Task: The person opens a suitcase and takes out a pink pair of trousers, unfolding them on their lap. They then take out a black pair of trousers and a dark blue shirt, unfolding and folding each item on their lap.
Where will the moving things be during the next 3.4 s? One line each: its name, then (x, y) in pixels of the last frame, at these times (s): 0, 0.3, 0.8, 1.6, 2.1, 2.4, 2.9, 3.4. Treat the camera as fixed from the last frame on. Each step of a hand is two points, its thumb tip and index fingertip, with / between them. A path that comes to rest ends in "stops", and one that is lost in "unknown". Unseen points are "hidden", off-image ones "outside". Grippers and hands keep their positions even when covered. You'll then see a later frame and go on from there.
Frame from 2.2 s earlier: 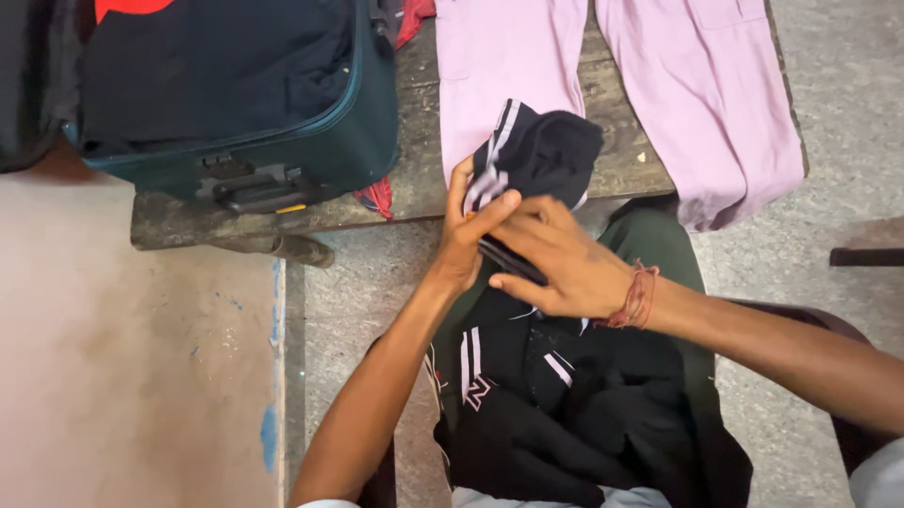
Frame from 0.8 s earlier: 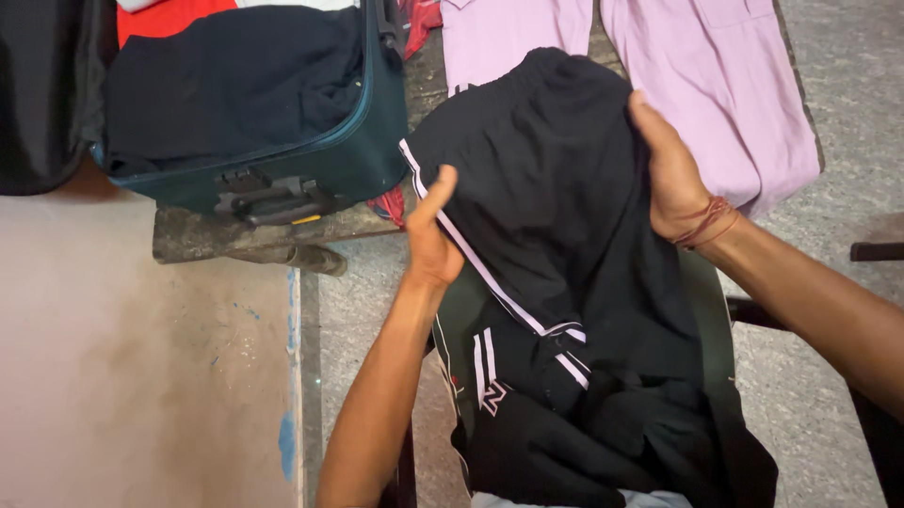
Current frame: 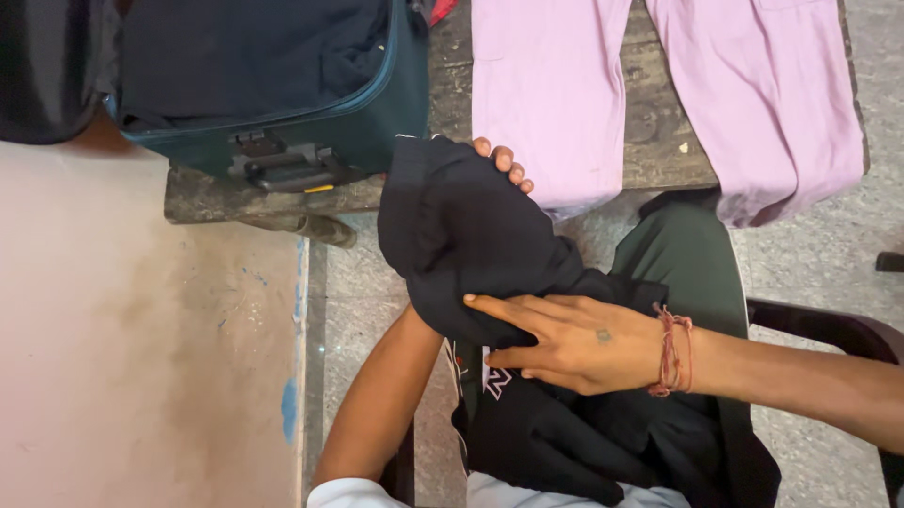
black trousers with pink side stripes: (544, 282) (547, 353) (617, 313) (638, 298) (630, 295) (617, 288) (641, 304) (599, 336)
left hand: (483, 179)/(502, 151) (483, 172)/(491, 145) (585, 254)/(602, 211) (730, 408)/(807, 432) (732, 430)/(778, 383) (752, 411)/(693, 302) (614, 320)/(629, 290) (508, 336)/(543, 302)
right hand: (530, 379)/(493, 360) (514, 338)/(509, 245) (638, 141)/(609, 137) (716, 75)/(656, 98) (656, 175)/(611, 82) (661, 170)/(657, 61) (704, 88)/(692, 38) (654, 135)/(605, 91)

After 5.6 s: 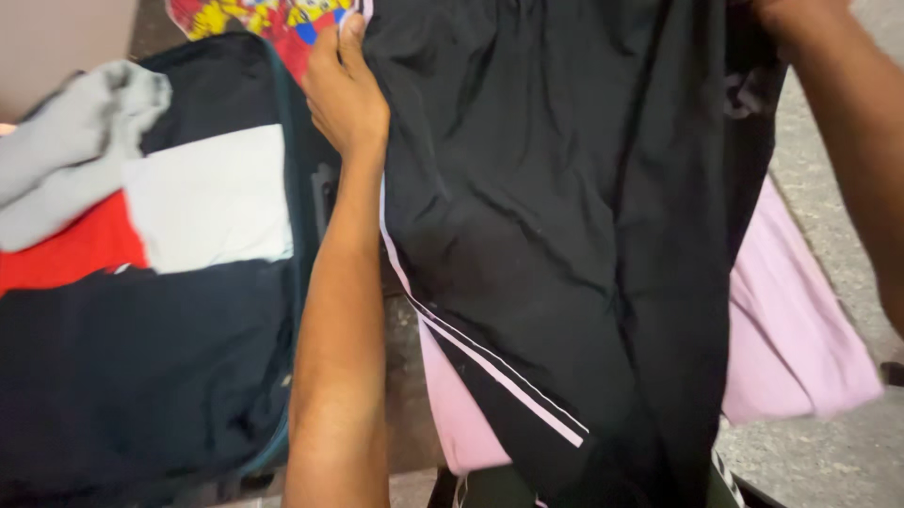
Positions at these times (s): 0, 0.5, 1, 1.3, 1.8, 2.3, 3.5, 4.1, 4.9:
black trousers with pink side stripes: (579, 268) (561, 228) (554, 227) (567, 197) (598, 273) (601, 343) (650, 376) (660, 422) (655, 363)
left hand: (352, 19)/(349, 36) outside/(338, 16) (386, 78)/(370, 80) (440, 144)/(391, 120) outside outside outside outside outside

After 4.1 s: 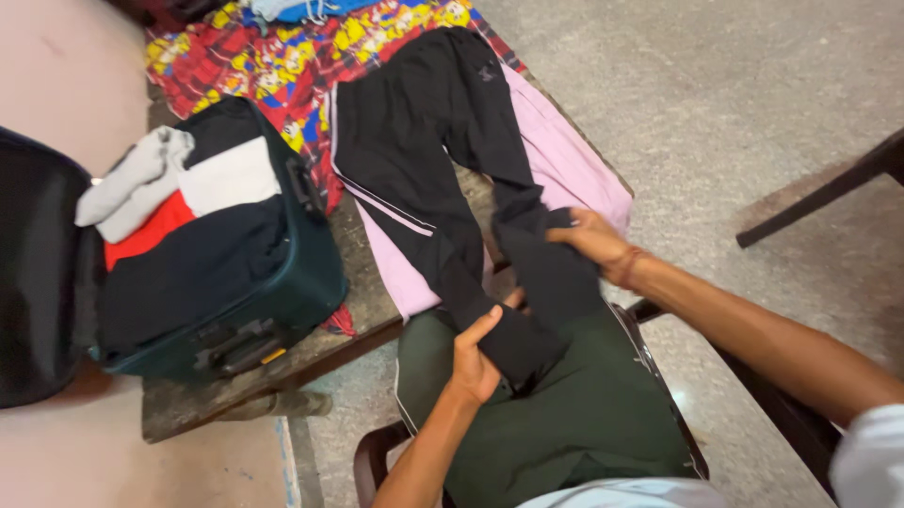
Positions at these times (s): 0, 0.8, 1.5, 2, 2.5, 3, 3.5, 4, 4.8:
black trousers with pink side stripes: (438, 148) (453, 146) (457, 148) (437, 155) (443, 150) (434, 146) (438, 154) (438, 145) (433, 152)
left hand: (495, 306)/(516, 293) (459, 308)/(473, 309) (473, 355)/(451, 365) (443, 360)/(473, 359) (438, 361)/(458, 363) (403, 350)/(402, 335) (385, 358)/(337, 343) (366, 374)/(359, 375) (359, 385)/(364, 381)
right hand: (546, 235)/(544, 227) (709, 231)/(717, 239) (667, 276)/(693, 248) (466, 331)/(476, 326) (455, 333)/(451, 323) (464, 286)/(478, 245) (465, 322)/(471, 281) (454, 332)/(459, 269) (464, 364)/(454, 350)

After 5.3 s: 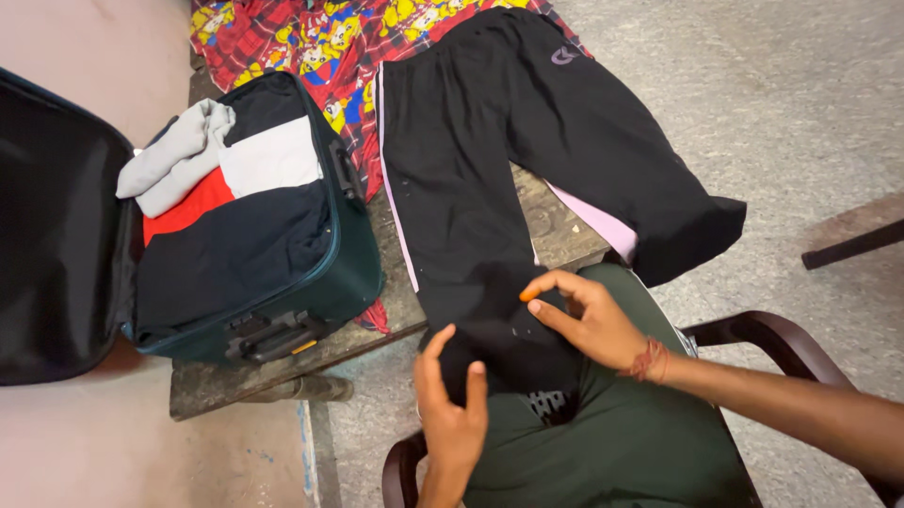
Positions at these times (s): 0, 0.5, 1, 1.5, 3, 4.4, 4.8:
left hand: (476, 365)/(451, 332) (530, 349)/(520, 334) (503, 300)/(486, 306) (511, 308)/(478, 302) (513, 294)/(492, 265) (527, 351)/(512, 309) (527, 353)/(512, 313)
right hand: (531, 312)/(528, 300) (525, 332)/(511, 305) (567, 349)/(552, 328) (562, 328)/(555, 316) (605, 218)/(615, 217) (598, 235)/(605, 226) (595, 235)/(603, 224)

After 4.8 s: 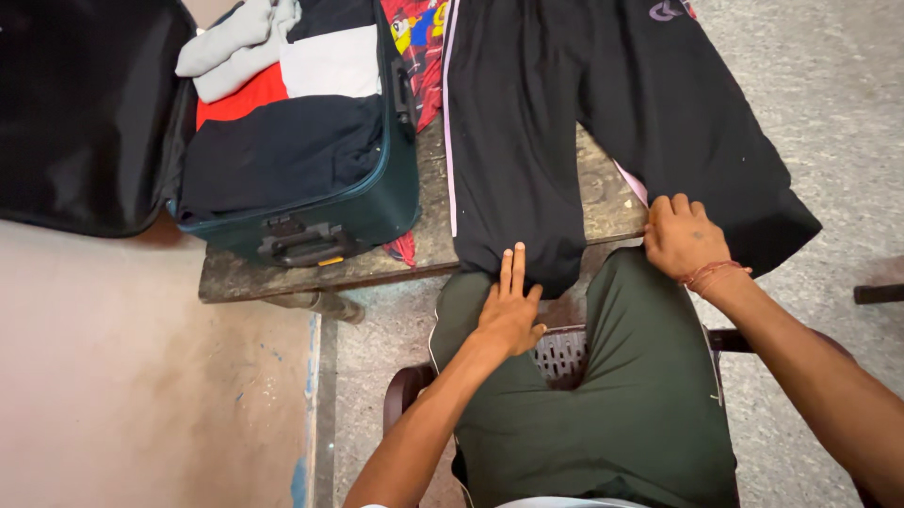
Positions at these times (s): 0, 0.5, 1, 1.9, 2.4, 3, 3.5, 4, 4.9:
dark blue shirt: (282, 152) (282, 152) (282, 152) (307, 128) (346, 62) (631, 252) (623, 262) (602, 278) (557, 276)
left hand: (543, 332)/(536, 289) (536, 281)/(532, 249) (304, 146)/(268, 115) (288, 130)/(263, 119) (321, 59)/(271, 46) (631, 314)/(649, 302) (605, 349)/(643, 325) (619, 360)/(564, 256) (487, 287)/(497, 273)
right hand: (647, 229)/(658, 219) (643, 232)/(652, 220) (638, 238)/(650, 225) (626, 262)/(638, 235) (611, 264)/(625, 241) (658, 239)/(610, 239) (665, 240)/(610, 245) (664, 212)/(598, 225) (627, 227)/(582, 204)

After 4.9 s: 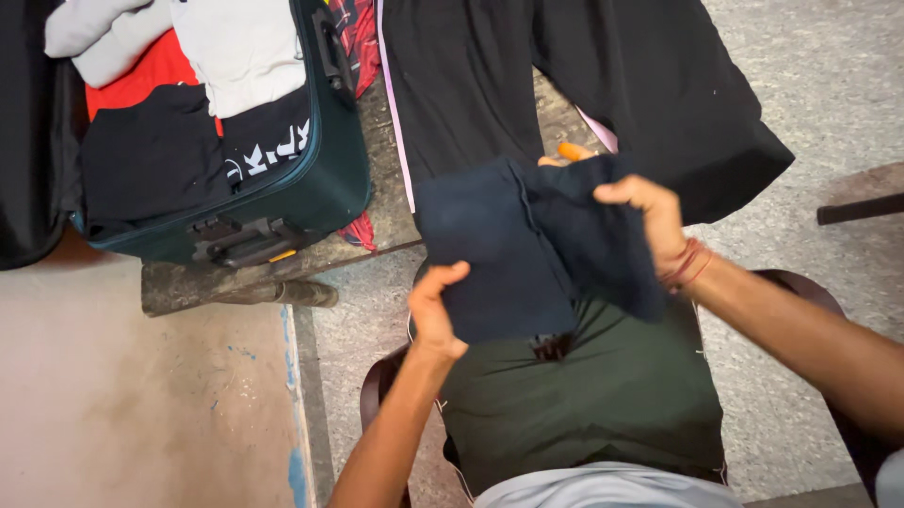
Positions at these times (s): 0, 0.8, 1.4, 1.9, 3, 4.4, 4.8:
dark blue shirt: (534, 247) (494, 281) (498, 337) (518, 356) (577, 279) (553, 95) (546, 87)
left hand: (460, 267)/(470, 249) (412, 288)/(447, 259) (398, 322)/(453, 316) (445, 342)/(491, 333) (505, 269)/(503, 234) (499, 33)/(477, 40) (517, 141)/(483, 127)
right hand: (606, 189)/(555, 164) (565, 244)/(563, 202) (601, 393)/(588, 357) (576, 406)/(586, 350) (600, 252)/(589, 225) (559, 34)/(590, 9) (585, 107)/(620, 53)

